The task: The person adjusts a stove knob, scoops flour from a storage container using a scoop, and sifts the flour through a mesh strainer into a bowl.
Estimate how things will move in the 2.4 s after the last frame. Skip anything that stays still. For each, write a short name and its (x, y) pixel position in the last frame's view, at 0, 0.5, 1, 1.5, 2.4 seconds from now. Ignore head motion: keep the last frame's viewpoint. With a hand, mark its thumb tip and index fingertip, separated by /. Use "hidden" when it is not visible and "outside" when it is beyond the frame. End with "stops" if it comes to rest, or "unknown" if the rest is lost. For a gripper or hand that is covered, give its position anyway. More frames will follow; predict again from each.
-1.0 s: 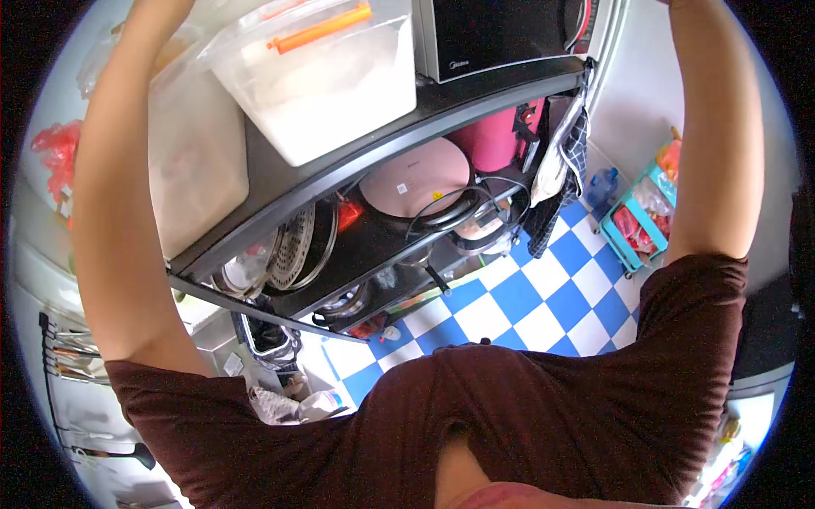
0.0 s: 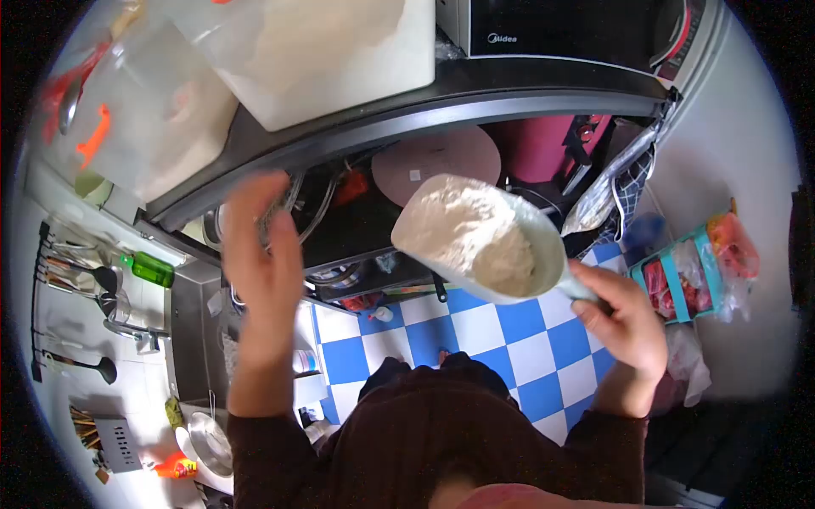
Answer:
pale green plastic flour scoop: (486, 242) (452, 255) (411, 261) (409, 259) (217, 369)
left hand: (272, 213)/(274, 178) (392, 339)/(399, 326) (411, 346)/(416, 338) (414, 338)/(421, 333) (251, 368)/(266, 357)
right hand: (576, 307)/(573, 263) (531, 303)/(520, 263) (494, 300)/(478, 262) (490, 300)/(474, 261) (269, 381)/(246, 351)

